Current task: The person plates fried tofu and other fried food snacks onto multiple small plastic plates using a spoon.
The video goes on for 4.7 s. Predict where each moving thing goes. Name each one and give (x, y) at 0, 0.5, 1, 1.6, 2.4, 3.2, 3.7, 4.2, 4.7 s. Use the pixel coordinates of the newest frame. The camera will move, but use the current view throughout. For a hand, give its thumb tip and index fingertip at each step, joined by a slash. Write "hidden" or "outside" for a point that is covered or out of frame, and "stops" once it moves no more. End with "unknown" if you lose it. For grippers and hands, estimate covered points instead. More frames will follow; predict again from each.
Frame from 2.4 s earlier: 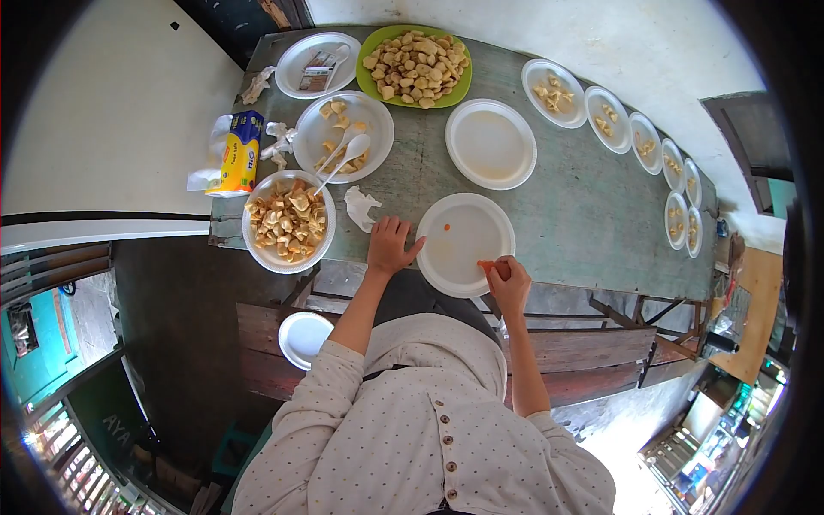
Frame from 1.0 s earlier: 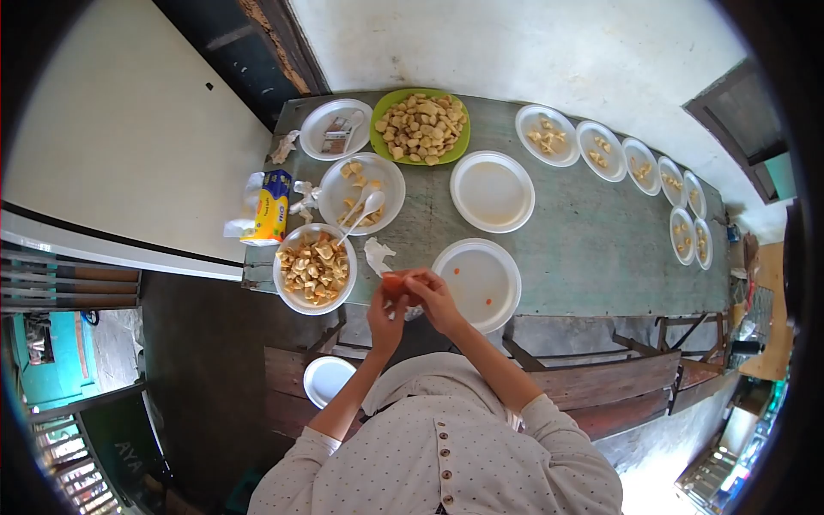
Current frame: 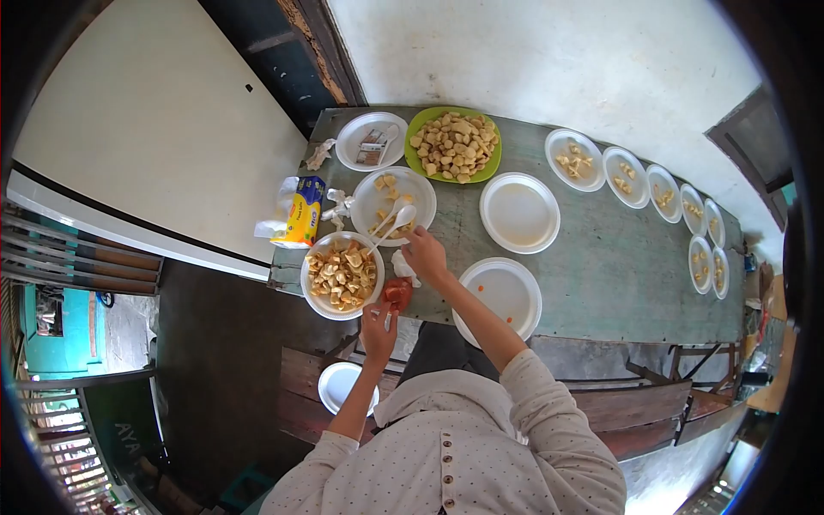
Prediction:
white plastic spoon: (389, 216) (396, 208) (471, 220) (539, 310) (512, 320) (527, 317) (501, 321) (521, 315) (532, 313)
left hand: (395, 313)/(390, 306) (392, 326)/(391, 324) (446, 312)/(441, 301) (460, 294)/(457, 295) (460, 320)/(457, 327) (461, 320)/(457, 327) unknown
right hand: (405, 248)/(402, 238) (376, 231)/(377, 231) (490, 223)/(489, 222) (570, 310)/(559, 312) (543, 322)/(526, 324) (556, 319)/(545, 322) (532, 319)/(521, 323) (551, 317)/(540, 320) (559, 316)/(549, 319)

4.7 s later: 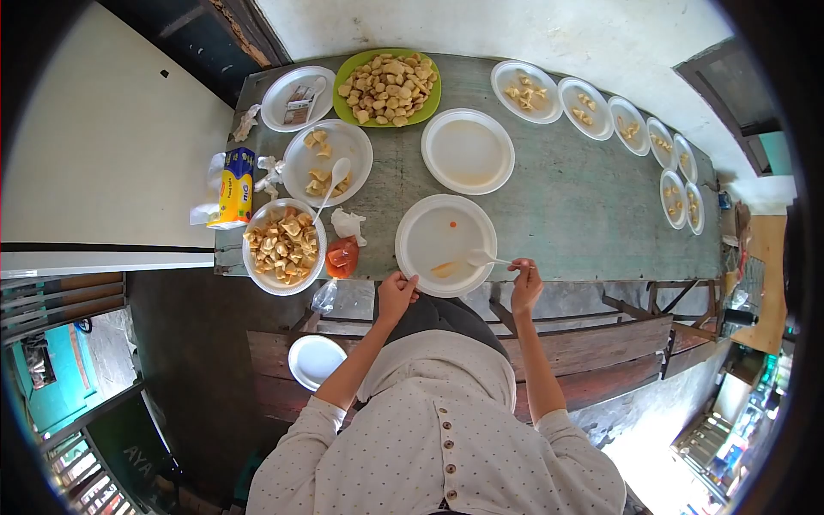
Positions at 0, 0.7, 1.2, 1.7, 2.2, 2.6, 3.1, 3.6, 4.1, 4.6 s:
white plate with sauce marks: hidden (447, 245) (446, 245) (446, 246) (446, 245) (446, 246) (452, 246) (458, 247) (466, 247) (430, 247)
white plastic spoon: (492, 260) (484, 261) (459, 271) (482, 260) (489, 257) (491, 252) (494, 248) (503, 246) (513, 246) (489, 250)
right hand: (524, 260)/(513, 264) (518, 261)/(508, 264) (495, 265)/(484, 270) (518, 259)/(506, 263) (522, 256)/(511, 260) (524, 252)/(513, 257) (522, 246)/(512, 252) (544, 254)/(531, 255) (543, 265)/(533, 263) (514, 262)/(509, 262)

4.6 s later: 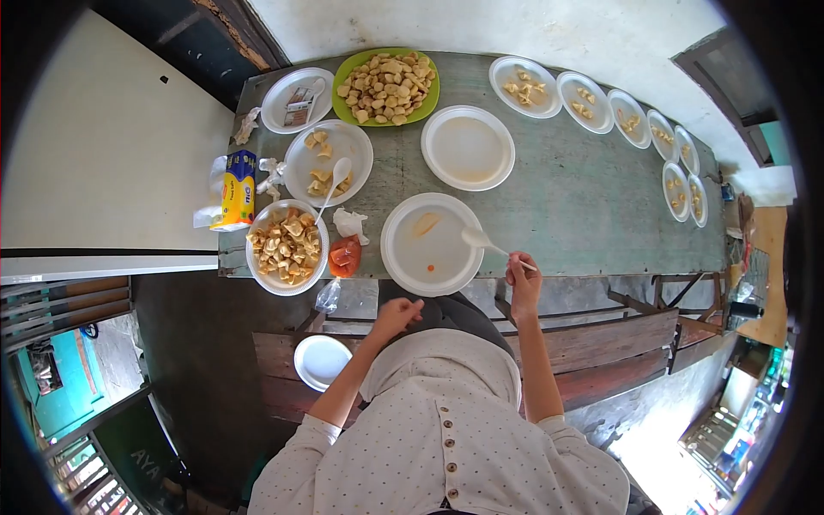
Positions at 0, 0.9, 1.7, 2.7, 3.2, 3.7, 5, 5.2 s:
white plastic spoon: (491, 246) (473, 251) (486, 234) (467, 254) (474, 240) (486, 227) (463, 252) (460, 256)
left hand: (421, 303)/(417, 310) (402, 273)/(393, 266) stops
right hand: (516, 257)/(511, 257) (498, 245)/(488, 249) (510, 229)/(501, 233) (493, 238)/(484, 245) (499, 230)/(490, 235) (510, 221)/(502, 225) unknown

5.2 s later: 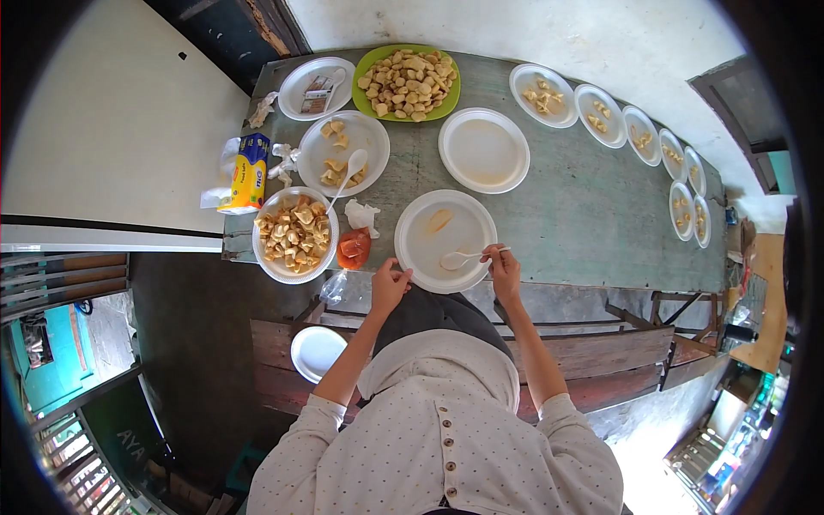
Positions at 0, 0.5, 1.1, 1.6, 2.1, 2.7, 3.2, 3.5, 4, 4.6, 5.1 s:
white plate with sauce marks: (445, 241) (446, 241) (447, 241) (448, 242) (448, 241) (448, 242) (456, 252) stops
white plastic spoon: (470, 256) (478, 251) (493, 243) (492, 241) (466, 258) (490, 236) (490, 239) (462, 256) (461, 253) (475, 233) (456, 262)
left hand: (410, 270)/(401, 264) (410, 271)/(401, 263) (410, 269)/(403, 264) (411, 269)/(402, 263) (411, 268)/(403, 263) (411, 269)/(402, 262) (425, 284)/(418, 285) stops
right hand: (495, 247)/(487, 253) (505, 242)/(495, 247) (518, 238)/(508, 243) (518, 233)/(509, 238) (491, 248)/(481, 254) (519, 228)/(509, 233) (522, 236)/(511, 237) (490, 251)/(480, 253) (491, 243)/(482, 247) (500, 233)/(490, 237) (483, 248)/(475, 255)

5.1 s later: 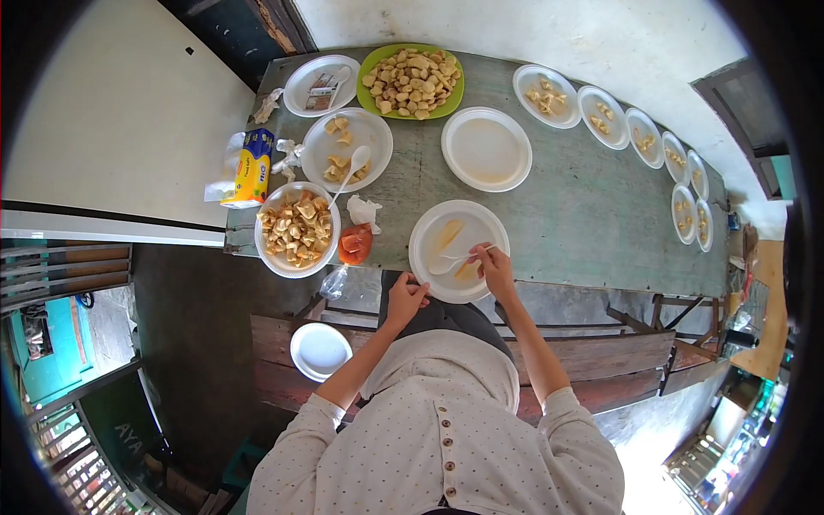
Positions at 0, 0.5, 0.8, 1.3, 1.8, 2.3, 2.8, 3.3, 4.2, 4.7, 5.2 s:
white plastic spoon: (457, 259) (509, 247) (499, 257) (513, 246) (484, 274) (499, 260) (484, 267) (491, 267) (491, 263) (466, 242) (468, 246)
right hand: (483, 245)/(475, 252) (532, 246)/(522, 248) (524, 250)/(515, 255) (539, 248)/(530, 250) (516, 262)/(507, 266) (522, 258)/(513, 261) (517, 260)/(508, 265) (519, 259)/(509, 263) (517, 257)/(508, 260) (497, 239)/(487, 241) (495, 239)/(486, 241)

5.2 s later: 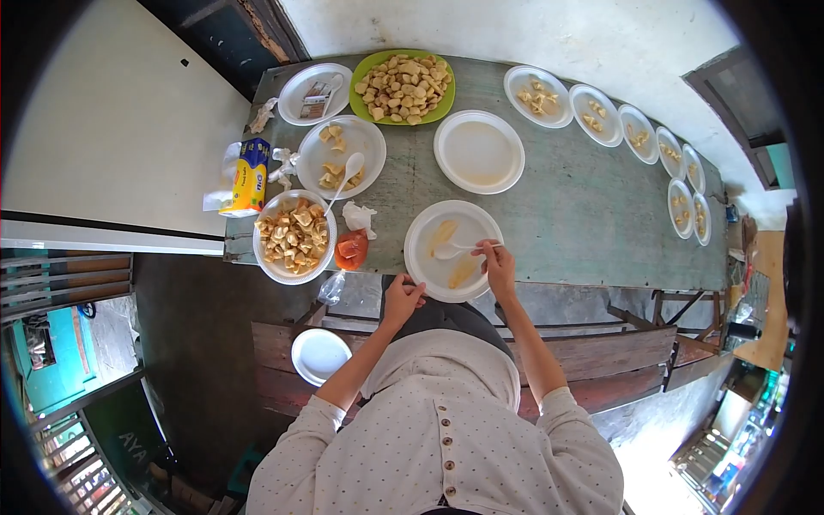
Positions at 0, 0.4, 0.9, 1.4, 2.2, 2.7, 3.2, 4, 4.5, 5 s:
white plastic spoon: (462, 248) (460, 239) (458, 240) (471, 230) (493, 232) (478, 236) (447, 227) (409, 207) (457, 237) (459, 240)
white plastic spoon: (344, 180) (344, 180) (344, 180) (344, 180) (344, 180) (346, 177) (291, 203) (282, 245) (396, 241) (405, 235)
left hand: (423, 284)/(415, 284) (423, 284)/(415, 283) (422, 283)/(414, 283) (422, 283)/(413, 282) (394, 255)/(386, 255) (341, 191)/(334, 190) (296, 220)/(292, 218) (285, 255)/(284, 260) (401, 256)/(393, 257) (412, 253)/(404, 255)
right hand: (489, 241)/(480, 243) (483, 232)/(474, 237) (484, 232)/(475, 238) (490, 231)/(482, 232) (523, 239)/(512, 236) (508, 248)/(497, 243) (481, 231)/(470, 229) (442, 212)/(430, 209) (487, 235)/(476, 236) (485, 227)/(477, 232)

